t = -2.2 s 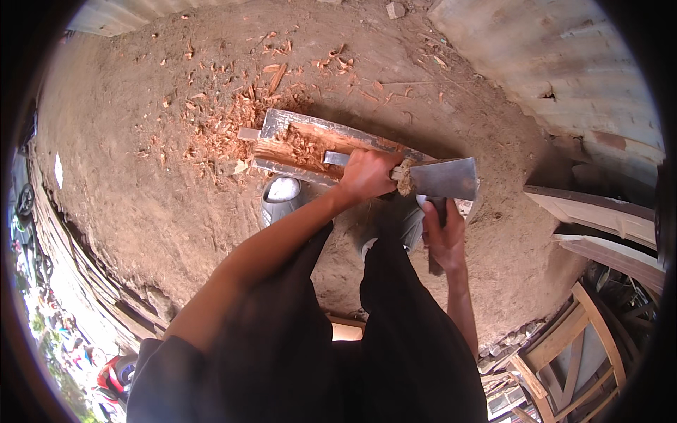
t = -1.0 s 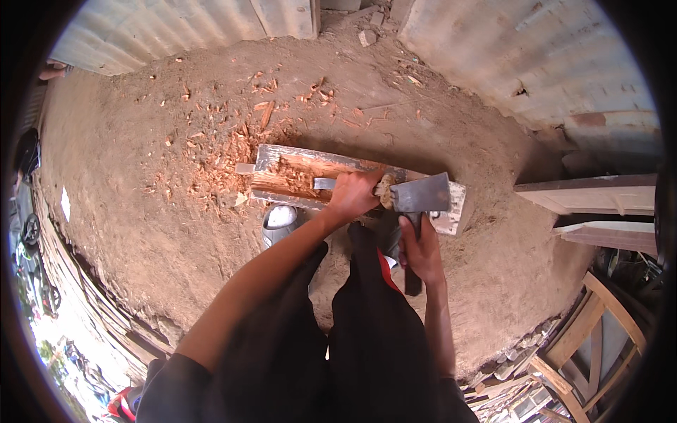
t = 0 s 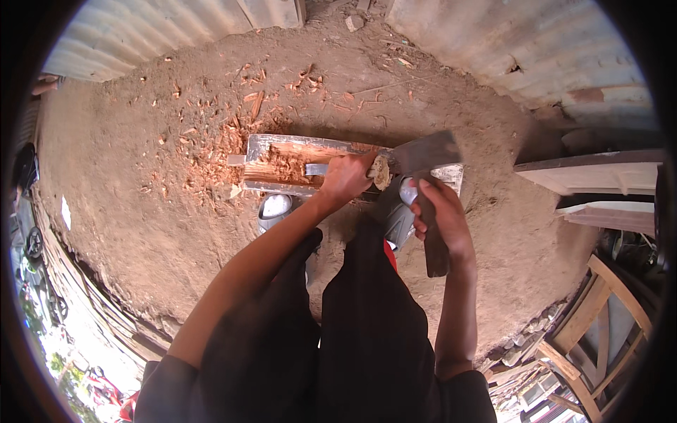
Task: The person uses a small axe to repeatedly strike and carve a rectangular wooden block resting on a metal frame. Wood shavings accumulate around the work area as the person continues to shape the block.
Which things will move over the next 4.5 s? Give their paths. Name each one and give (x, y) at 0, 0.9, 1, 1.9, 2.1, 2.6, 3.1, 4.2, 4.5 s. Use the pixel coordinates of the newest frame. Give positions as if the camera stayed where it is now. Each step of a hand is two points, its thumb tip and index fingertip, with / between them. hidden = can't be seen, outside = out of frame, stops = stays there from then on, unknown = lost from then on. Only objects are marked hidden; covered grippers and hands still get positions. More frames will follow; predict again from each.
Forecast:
small axe with dark handle: (422, 177) (471, 206) (466, 204) (469, 191) (409, 189) (418, 187) (447, 191) (458, 207) (445, 199)
left hand: (377, 174)/(373, 162) (374, 176)/(375, 161) (375, 175)/(373, 162) (368, 175)/(376, 154) (367, 175)/(373, 155) (368, 174)/(364, 164) (366, 174)/(362, 162) (366, 189)/(380, 170) (366, 195)/(384, 176)
right hand: (427, 183)/(416, 186) (457, 232)/(448, 230) (450, 235)/(443, 239) (450, 222)/(445, 227) (413, 226)/(408, 230) (418, 224)/(416, 233) (440, 224)/(431, 225) (450, 247)/(446, 247) (438, 244)/(434, 242)

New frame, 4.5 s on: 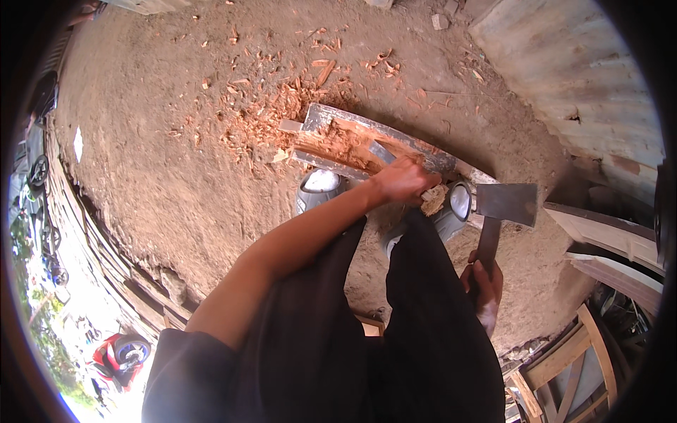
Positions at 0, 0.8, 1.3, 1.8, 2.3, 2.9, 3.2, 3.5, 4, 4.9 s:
small axe with dark handle: (494, 220) (495, 213) (489, 222) (462, 212) (450, 205) (505, 236) (492, 233) (492, 231) (494, 233) (482, 232)
chisel with frayed wooden handle: (406, 173) (395, 176) (397, 170) (394, 167) (377, 163) (409, 187) (407, 190) (408, 189) (407, 184) (403, 194)
left hand: (413, 193)/(435, 179) (403, 188)/(426, 175) (410, 180)/(429, 165) (415, 181)/(421, 167) (399, 183)/(412, 166) (425, 204)/(438, 189) (427, 208)/(435, 196) (428, 210)/(434, 197) (431, 202)/(431, 184) (410, 211)/(431, 195)
right hand: (480, 260)/(472, 257) (478, 253)/(472, 248) (453, 255)/(459, 245) (441, 243)/(444, 235) (431, 248)/(433, 234) (471, 275)/(476, 270) (462, 271)/(467, 267) (463, 269)/(467, 265) (452, 266)/(457, 259) (451, 265)/(453, 263)

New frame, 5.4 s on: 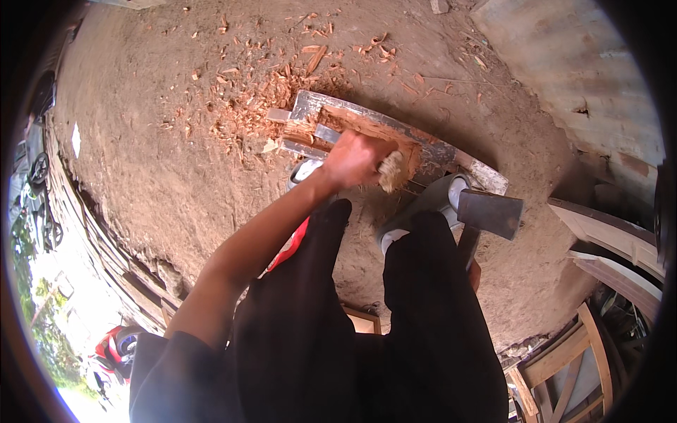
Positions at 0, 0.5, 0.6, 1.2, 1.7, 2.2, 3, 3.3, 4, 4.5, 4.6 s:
small axe with dark handle: (478, 225) (471, 226) (469, 227) (465, 223) (461, 220) (463, 222) (459, 217) (460, 219) (504, 233) (491, 231) (496, 232)
chisel with frayed wooden handle: (359, 153) (266, 134) (249, 127) (270, 132) (352, 143) (366, 142) (340, 146) (319, 136) (418, 182) (418, 187) (418, 189)
left hand: (389, 169)/(397, 147) (264, 122)/(267, 131) (260, 115)/(261, 123) (254, 114)/(266, 129) (358, 127)/(355, 136) (386, 131)/(386, 133) (346, 128)/(345, 138) (333, 130)/(340, 128) (437, 203)/(449, 186) (437, 207)/(445, 192) (436, 210)/(444, 195)
right hand: (451, 261)/(453, 256) (452, 261)/(448, 257) (452, 260)/(449, 256) (451, 259)/(448, 256) (449, 257)/(445, 255) (448, 258)/(445, 256) (448, 252)/(446, 251) (448, 246)/(446, 246) (480, 266)/(474, 271) (470, 267)/(464, 268) (478, 269)/(468, 268)

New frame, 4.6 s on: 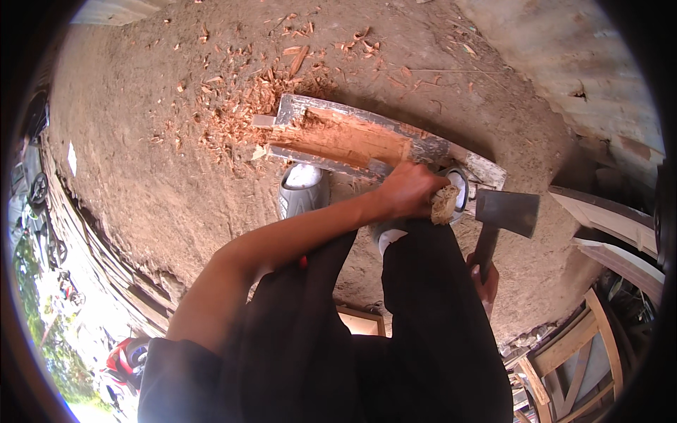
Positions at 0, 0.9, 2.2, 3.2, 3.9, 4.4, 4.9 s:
small axe with dark handle: (494, 225) (512, 232) (504, 222) (466, 215) (479, 217) (500, 216) (492, 220)
chisel with frayed wooden handle: (410, 186) (413, 172) (414, 171) (399, 173) (411, 178) (412, 171) (412, 178)
left hand: (430, 206)/(438, 190) (442, 189)/(439, 172) (443, 182)/(440, 167) (428, 186)/(432, 172) (436, 194)/(441, 176) (437, 182)/(437, 167) (433, 190)/(438, 174)
right hand: (476, 265)/(468, 264) (491, 271)/(470, 267) (472, 245)/(465, 256) (459, 246)/(454, 250) (463, 247)/(459, 251) (466, 246)/(459, 247) (465, 251)/(460, 252)

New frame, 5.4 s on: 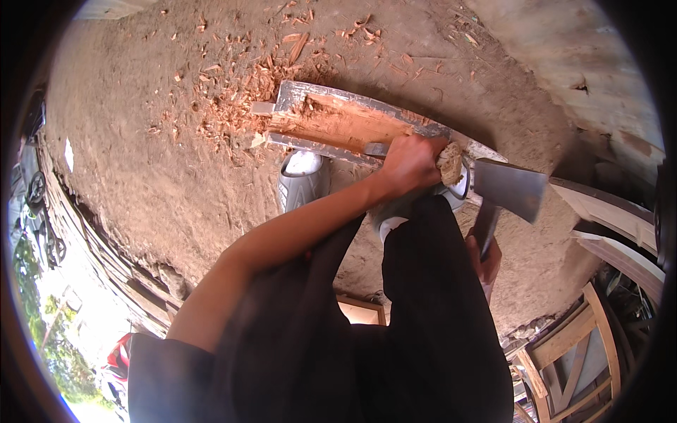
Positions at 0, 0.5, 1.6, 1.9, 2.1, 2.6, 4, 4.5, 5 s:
small axe with dark handle: (495, 203) (479, 199) (491, 206) (488, 209) (487, 198) (498, 221) (474, 210) (481, 212) (495, 205)
chisel with frayed wooden handle: (413, 157) (410, 156) (410, 162) (407, 165) (400, 164) (403, 168) (401, 173) (401, 175) (405, 158)
left hand: (437, 166)/(439, 152) (432, 168)/(433, 154) (429, 175)/(429, 161) (428, 179)/(432, 164) (419, 179)/(425, 164) (421, 182)/(423, 168) (420, 193)/(432, 182) (416, 195)/(430, 183) (428, 180)/(432, 167)
right hand: (471, 235)/(467, 236) (460, 228)/(459, 227) (452, 226)/(454, 225) (456, 230)/(457, 228) (453, 229)/(454, 228) (458, 242)/(458, 246) (450, 246)/(452, 245) (454, 250)/(458, 247) (461, 240)/(465, 238)

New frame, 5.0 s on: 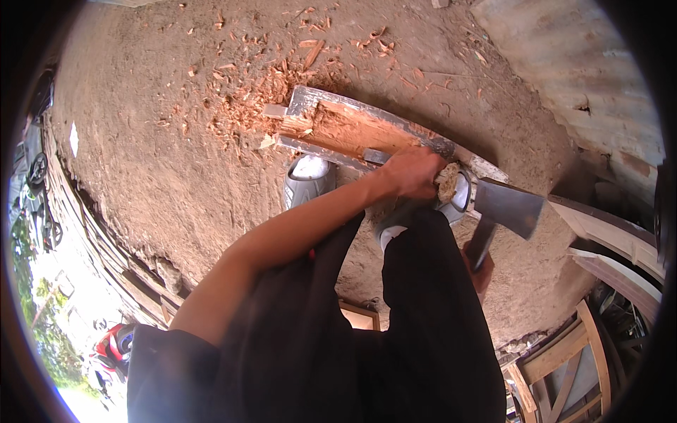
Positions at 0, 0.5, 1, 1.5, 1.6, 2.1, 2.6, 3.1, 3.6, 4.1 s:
small axe with dark handle: (494, 219) (488, 217) (487, 213) (483, 210) (494, 215) (479, 220) (477, 219) (485, 223) (472, 231) (495, 234)
chisel with frayed wooden handle: (410, 169) (406, 171) (417, 171) (412, 177) (413, 178) (408, 178) (406, 180) (407, 186) (410, 175) (410, 165)
left hand: (431, 191)/(435, 179) (423, 190)/(431, 177) (435, 190)/(442, 178) (429, 196)/(441, 185) (429, 196)/(442, 185) (426, 194)/(439, 186) (421, 202)/(432, 191) (412, 217)/(428, 205) (424, 197)/(437, 186) (426, 188)/(435, 172)

